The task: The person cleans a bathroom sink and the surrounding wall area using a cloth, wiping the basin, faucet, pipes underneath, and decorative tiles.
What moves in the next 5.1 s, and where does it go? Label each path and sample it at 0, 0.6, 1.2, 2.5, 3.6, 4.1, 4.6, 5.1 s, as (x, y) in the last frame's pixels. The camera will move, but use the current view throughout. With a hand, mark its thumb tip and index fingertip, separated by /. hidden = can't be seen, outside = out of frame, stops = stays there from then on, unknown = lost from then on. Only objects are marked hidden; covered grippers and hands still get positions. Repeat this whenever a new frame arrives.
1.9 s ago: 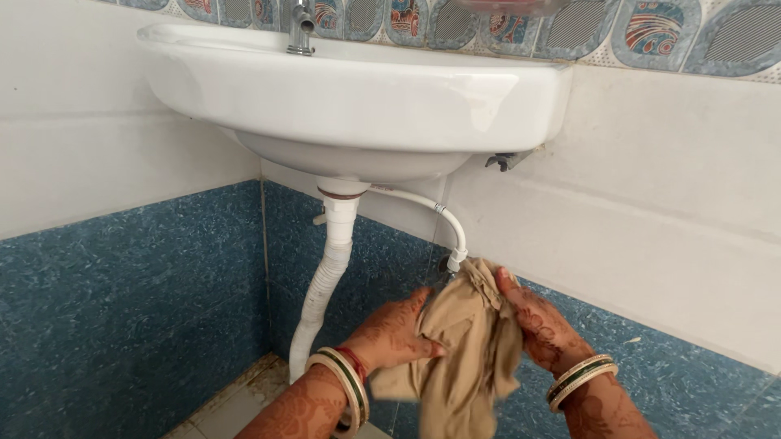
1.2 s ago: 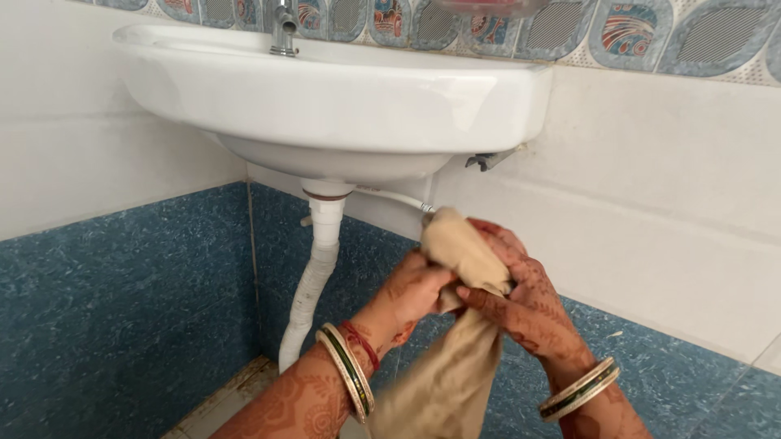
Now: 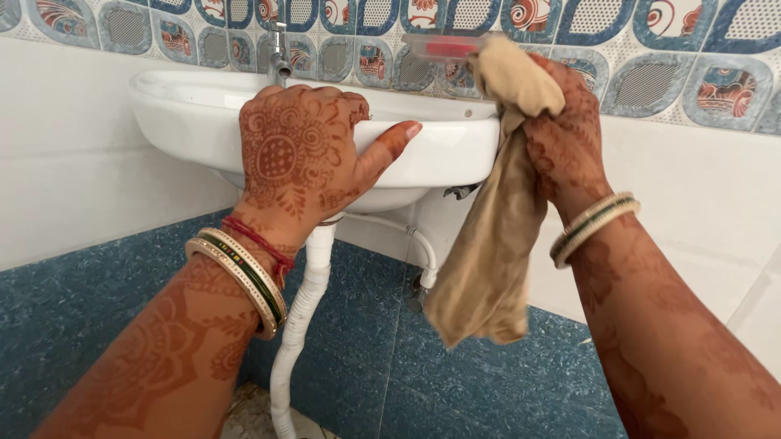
beige cleaning cloth: (503, 195) (492, 192) (483, 173) (450, 73) outside outside outside outside
left hand: (412, 134)/(359, 120) (397, 94)/(348, 125) (370, 88)/(342, 116) (334, 77)/(302, 91) outside outside outside outside
right hand: (518, 103)/(519, 62) (496, 90)/(482, 94) (471, 87)/(458, 86) (397, 11)/(405, 52) outside outside outside outside

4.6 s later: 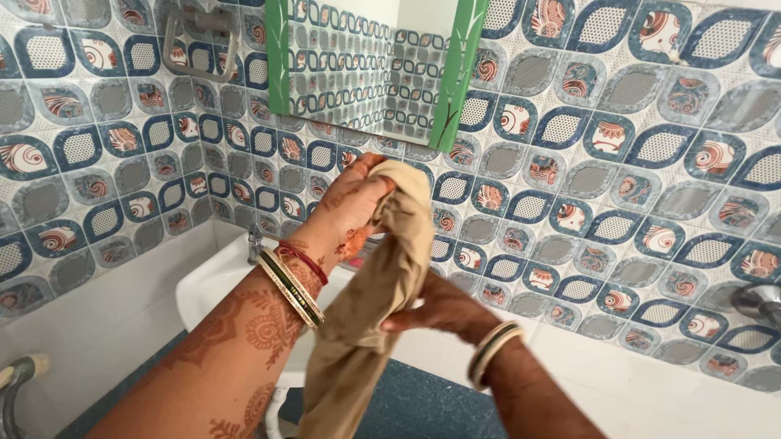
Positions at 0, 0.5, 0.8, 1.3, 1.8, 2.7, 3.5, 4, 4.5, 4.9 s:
beige cleaning cloth: (376, 293) (411, 263) (479, 219) (591, 123) (519, 181) (594, 92) (539, 128) (577, 31) (540, 120) (668, 101)
left hand: (390, 178)/(400, 164) (399, 215)/(414, 165) (455, 263)/(462, 205) (492, 167)/(486, 117) (496, 153)/(499, 104) (489, 95)/(500, 45) (477, 97)/(483, 46) stops
right hand: (383, 327)/(390, 253) (484, 249)/(413, 243) (502, 207)/(479, 194) (543, 137)/(592, 75) (486, 221)/(481, 160) (535, 128)/(583, 66) (511, 163)/(527, 110) (520, 38)/outside (504, 157)/(515, 105) (620, 123)/(651, 88)

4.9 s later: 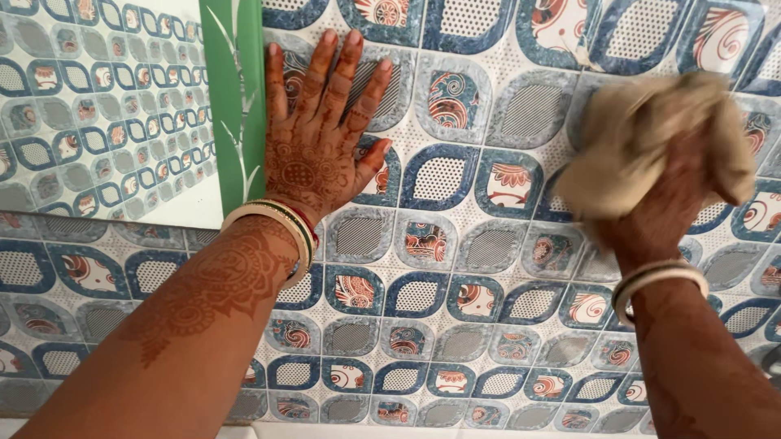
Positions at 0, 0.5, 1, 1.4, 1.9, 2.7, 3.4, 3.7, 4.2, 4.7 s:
beige cleaning cloth: (653, 140) (515, 183) (550, 307) (641, 240) (495, 297) (598, 285) (489, 248) (556, 183) (659, 263) (537, 297)
left hand: (390, 141)/(388, 69) (389, 149)/(390, 79) (457, 211)/(438, 161) (478, 267)/(475, 200) (456, 287)/(455, 234) (494, 301)/(503, 255) (435, 290)/(438, 240) (458, 277)/(463, 226) (488, 302)/(494, 252) (463, 345)/(457, 292)
right hand: (590, 168)/(626, 122) (451, 230)/(505, 148) (511, 338)/(507, 295) (575, 284)/(626, 212) (446, 328)/(442, 291) (573, 342)/(569, 268) (451, 295)/(440, 254) (517, 215)/(527, 165) (615, 262)/(682, 227) (488, 317)/(545, 273)

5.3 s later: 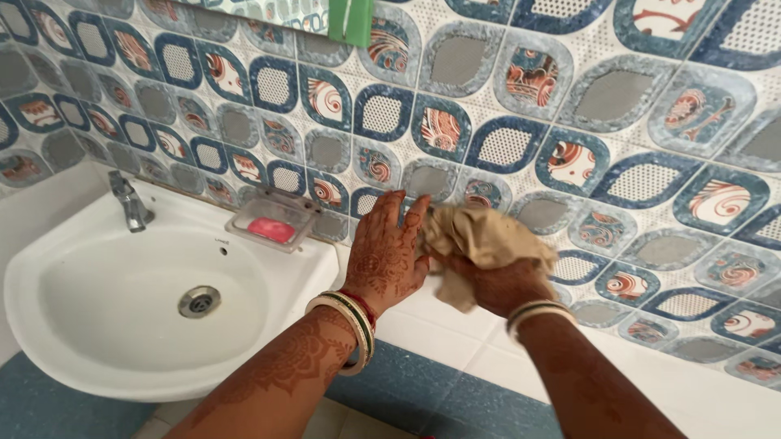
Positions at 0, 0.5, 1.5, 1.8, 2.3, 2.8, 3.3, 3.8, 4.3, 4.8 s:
beige cleaning cloth: (486, 248) (570, 204) (405, 263) (433, 280) (586, 248) (719, 75) (481, 221) (434, 311) (450, 260) (420, 231)
left hand: (428, 260)/(425, 196) (431, 273)/(431, 198) (367, 296)/(353, 224) (393, 298)/(385, 231) (462, 290)/(462, 229) (496, 253)/(494, 173) (432, 260)/(416, 192) (445, 255)/(416, 194) (451, 294)/(411, 192) (383, 214)/(392, 181)
right hand: (446, 258)/(450, 221) (535, 206)/(540, 185) (375, 265)/(377, 249) (404, 286)/(402, 266) (550, 254)/(544, 211) (631, 173)/(720, 28) (459, 270)/(456, 215) (445, 264)/(444, 253) (486, 207)/(465, 188) (479, 201)/(490, 183)

